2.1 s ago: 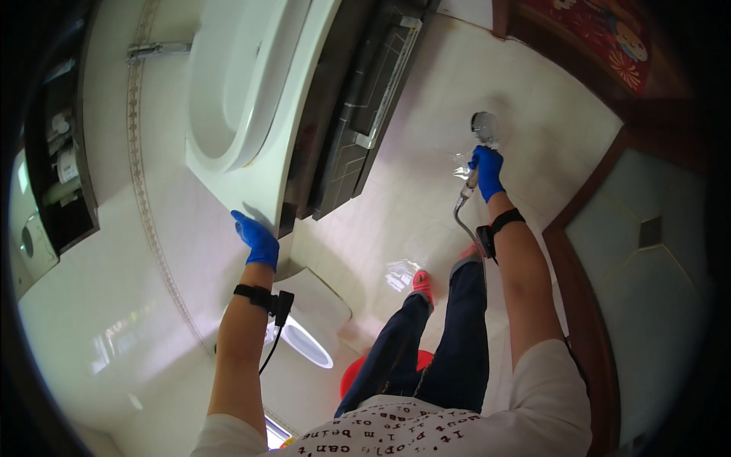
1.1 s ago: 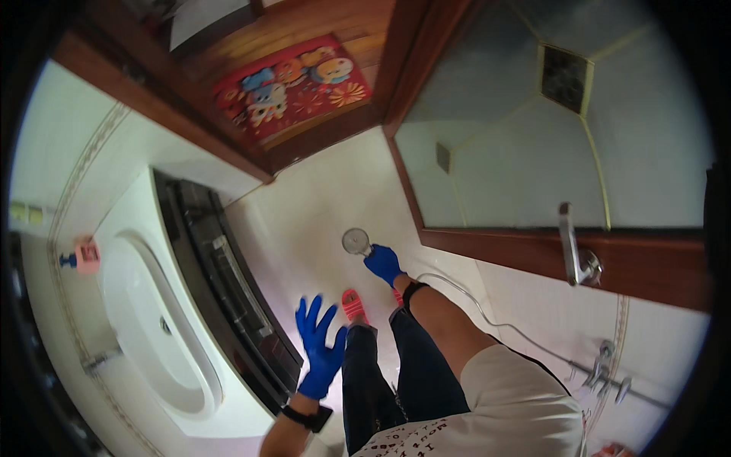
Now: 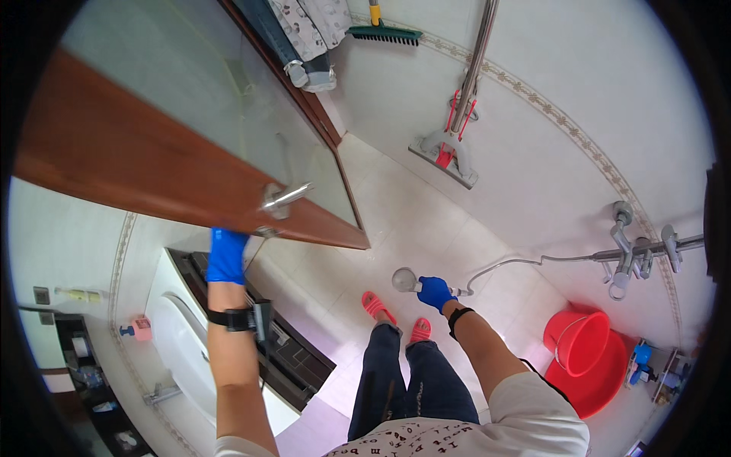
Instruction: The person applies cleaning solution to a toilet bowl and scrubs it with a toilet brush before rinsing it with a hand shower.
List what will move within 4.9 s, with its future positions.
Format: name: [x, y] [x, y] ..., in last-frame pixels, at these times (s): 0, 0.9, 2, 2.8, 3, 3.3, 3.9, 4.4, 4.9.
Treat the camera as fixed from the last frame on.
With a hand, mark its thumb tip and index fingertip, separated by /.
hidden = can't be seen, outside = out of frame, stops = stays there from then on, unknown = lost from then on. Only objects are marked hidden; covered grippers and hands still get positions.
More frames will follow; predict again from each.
chrome hand shower: [407, 281] [291, 276] [294, 200] [311, 200] [328, 211] [327, 203] [371, 247] [330, 238] [321, 220]
wooden door with frosted glass: [194, 103] [212, 154] [220, 156] [220, 164] [221, 165] [226, 165] [226, 162] stops
left hand: [237, 199]/[245, 192] [144, 230]/[147, 229] [144, 243]/[145, 242] [140, 247]/[141, 247] [139, 247]/[140, 246] [139, 244]/[140, 244] [138, 245]/[138, 244] [135, 245]/[135, 244] [142, 256]/[142, 254]
right hand: [425, 290]/[425, 285] [306, 274]/[305, 272] [305, 200]/[305, 200] [321, 204]/[322, 203] [338, 217]/[339, 216] [336, 210]/[336, 209] [380, 253]/[381, 252] [340, 248]/[341, 244] [335, 231]/[334, 228]

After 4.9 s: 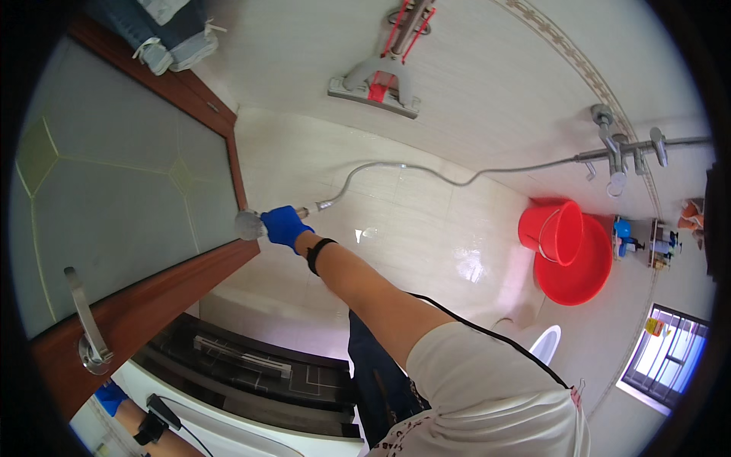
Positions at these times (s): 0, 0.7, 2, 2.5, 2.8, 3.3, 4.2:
chrome hand shower: [250, 225] [367, 267] [468, 303] [497, 319] [484, 359] [516, 309] [576, 270]
wooden door with frosted glass: [114, 206] hidden hidden hidden hidden [414, 97] hidden
right hand: [272, 231]/[269, 226] [381, 271]/[379, 268] [468, 316]/[469, 314] [492, 333]/[494, 331] [475, 365]/[475, 365] [507, 317]/[505, 317] [564, 276]/[560, 278]

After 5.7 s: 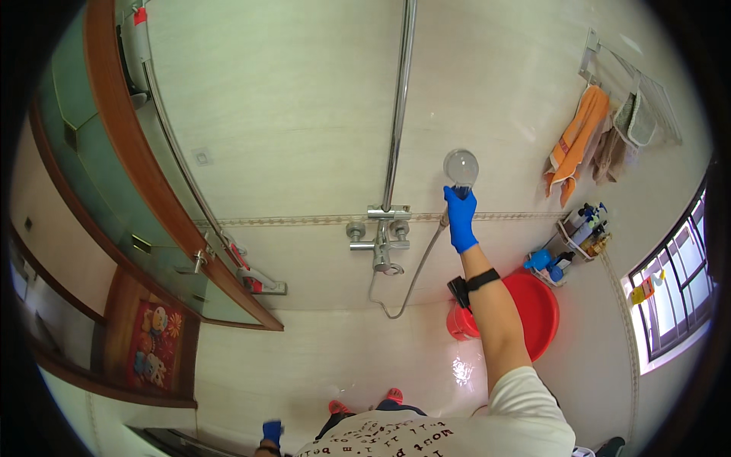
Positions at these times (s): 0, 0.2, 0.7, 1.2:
chrome hand shower: [460, 170] [452, 161] [431, 151] [442, 132]
left hand: [287, 417]/[281, 415] [284, 448]/[281, 444] [300, 442]/[301, 438] outside
right hand: [449, 195]/[452, 199] [435, 175]/[438, 180] [416, 170]/[419, 173] [413, 163]/[407, 163]

